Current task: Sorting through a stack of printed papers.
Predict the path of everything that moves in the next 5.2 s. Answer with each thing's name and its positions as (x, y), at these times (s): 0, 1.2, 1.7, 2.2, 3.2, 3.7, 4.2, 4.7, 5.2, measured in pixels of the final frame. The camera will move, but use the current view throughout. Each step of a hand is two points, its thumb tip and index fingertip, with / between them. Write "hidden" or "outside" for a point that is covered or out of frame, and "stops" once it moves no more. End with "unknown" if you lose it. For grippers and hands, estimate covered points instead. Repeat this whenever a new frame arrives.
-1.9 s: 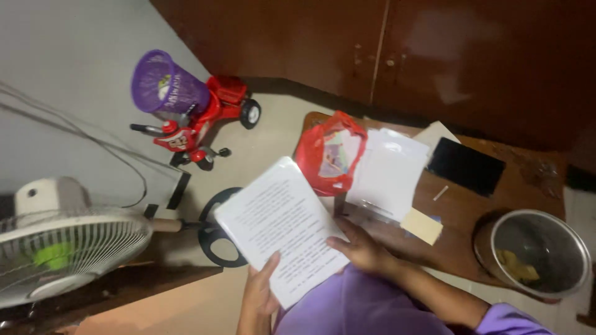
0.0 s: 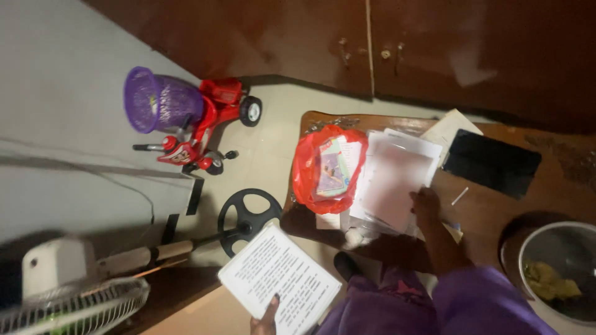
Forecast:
stack of laminated printed sheets: (279, 282) (224, 327) outside (223, 316) (226, 316) (254, 230) (272, 274) (263, 279) (267, 280)
music notation sheet: (395, 186) (267, 316) (274, 312) (257, 295) (229, 273) outside (264, 304) (256, 307) (258, 308)
left hand: (277, 315)/(275, 300) outside/(243, 310) outside/(241, 321) (243, 330)/(245, 306) (214, 324)/(224, 297) (245, 311)/(261, 284) (251, 318)/(258, 289) (248, 333)/(246, 296) (252, 326)/(248, 291)
right hand: (412, 193)/(414, 195) (328, 253)/(311, 237) (327, 256)/(322, 243) (308, 262)/(309, 246) (284, 230)/(273, 219) (194, 328)/(155, 329) (295, 261)/(287, 230) (294, 261)/(284, 233) (296, 269)/(285, 238)

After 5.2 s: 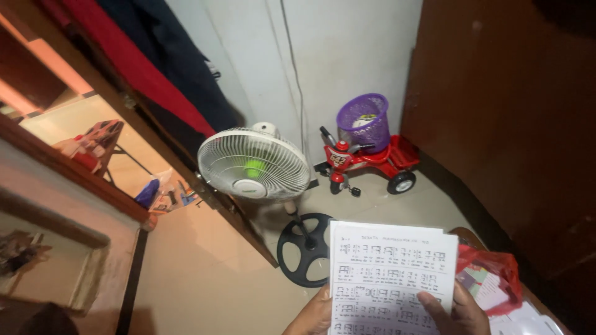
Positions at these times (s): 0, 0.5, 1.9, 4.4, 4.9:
stack of laminated printed sheets: (389, 279) (383, 281) (382, 302) hidden hidden
music notation sheet: (393, 285) (389, 287) (519, 254) hidden hidden
left hand: (354, 293)/(361, 272) (349, 291)/(356, 272) (342, 295)/(358, 288) unknown
right hand: (423, 295)/(428, 271) (420, 295)/(424, 274) (489, 291)/(491, 285) outside outside

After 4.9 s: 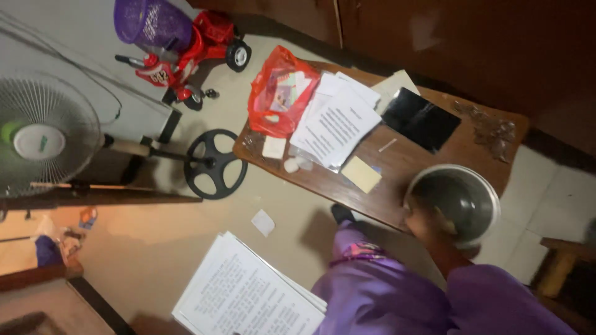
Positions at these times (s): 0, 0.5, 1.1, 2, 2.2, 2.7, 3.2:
stack of laminated printed sheets: hidden (265, 330) (281, 320) (261, 313) (255, 316) (252, 318) (258, 318)
large-print lyric sheet "Di Ho Ma Salelengna": (337, 127) (337, 127) (337, 127) (337, 127) (337, 127) (337, 127) (305, 137)
metal pot with leaves: (453, 207) (442, 223) (438, 203) (443, 158) stops
right hand: (399, 203)/(407, 189) (461, 248)/(484, 248) (469, 205)/(484, 194) (399, 182)/(400, 166) (383, 189)/(382, 175) (350, 154)/(353, 147) (345, 142)/(356, 127)

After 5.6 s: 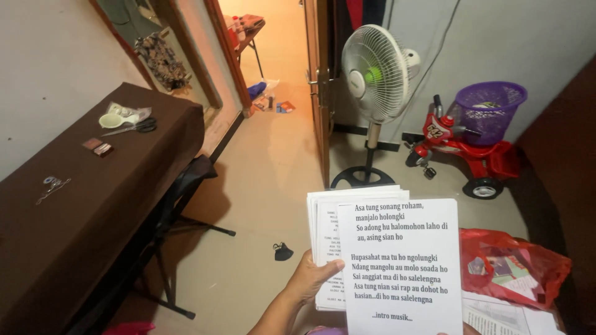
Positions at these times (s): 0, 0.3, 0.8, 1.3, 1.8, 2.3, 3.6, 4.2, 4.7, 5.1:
stack of laminated printed sheets: (335, 247) (336, 250) (328, 247) (319, 247) (322, 244) (328, 239) (333, 297) (323, 255) stops
large-print lyric sheet "Di Ho Ma Salelengna": (400, 268) (402, 279) (396, 275) (386, 270) (389, 268) (401, 262) (386, 261) (391, 269) stops
left hand: (341, 263)/(345, 249) (342, 266)/(347, 254) (337, 265)/(341, 252) (330, 262)/(334, 247) (333, 260)/(335, 244) (335, 255)/(338, 243) (355, 265)/(359, 250) (333, 260)/(344, 250) (338, 268)/(344, 254) (337, 270)/(344, 257)

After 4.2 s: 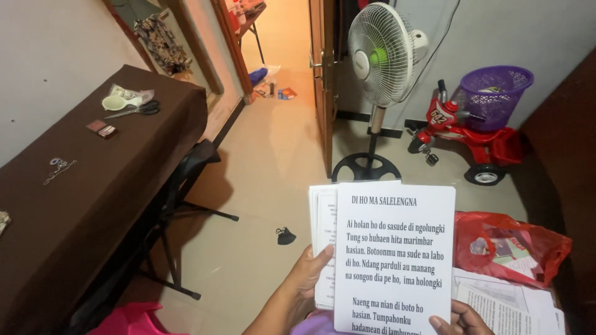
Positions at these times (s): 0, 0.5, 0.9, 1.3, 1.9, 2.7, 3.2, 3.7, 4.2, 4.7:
stack of laminated printed sheets: (325, 244) (327, 243) (325, 244) (325, 244) (326, 246) (318, 244) (326, 240) (333, 235) (324, 234) (311, 226)
large-print lyric sheet "Di Ho Ma Salelengna": (394, 259) (399, 259) (395, 258) (396, 259) (398, 259) (391, 255) (405, 255) (427, 257) (436, 260) (443, 263)
left hand: (335, 249)/(345, 240) (340, 257)/(346, 244) (339, 258)/(346, 246) (340, 259)/(345, 246) (338, 260)/(344, 249) (327, 255)/(333, 244) (326, 252)/(332, 240) (324, 248)/(331, 236) (311, 245)/(317, 234) (291, 236)/(296, 226)

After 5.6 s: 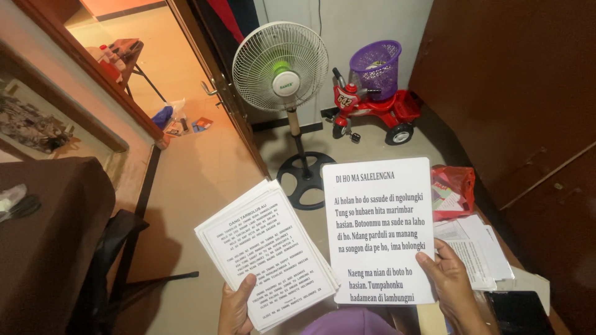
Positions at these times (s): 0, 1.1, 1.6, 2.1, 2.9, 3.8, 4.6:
stack of laminated printed sheets: (266, 256) (254, 269) (244, 270) (242, 279) (244, 279) (286, 256) (291, 266)
large-print lyric sheet "Di Ho Ma Salelengna": (380, 231) (355, 229) (347, 230) (349, 229) (355, 229) (355, 232) (346, 236)
left hand: (253, 276)/(256, 259) (237, 291)/(245, 264) (224, 295)/(238, 269) (219, 303)/(232, 272) (222, 300)/(232, 271) (264, 275)/(270, 254) (274, 281)/(280, 267)
right hand: (419, 256)/(419, 240) (396, 248)/(393, 233) (389, 246)/(386, 230) (390, 245)/(387, 230) (395, 247)/(393, 233) (387, 256)/(385, 241) (374, 273)/(371, 258)

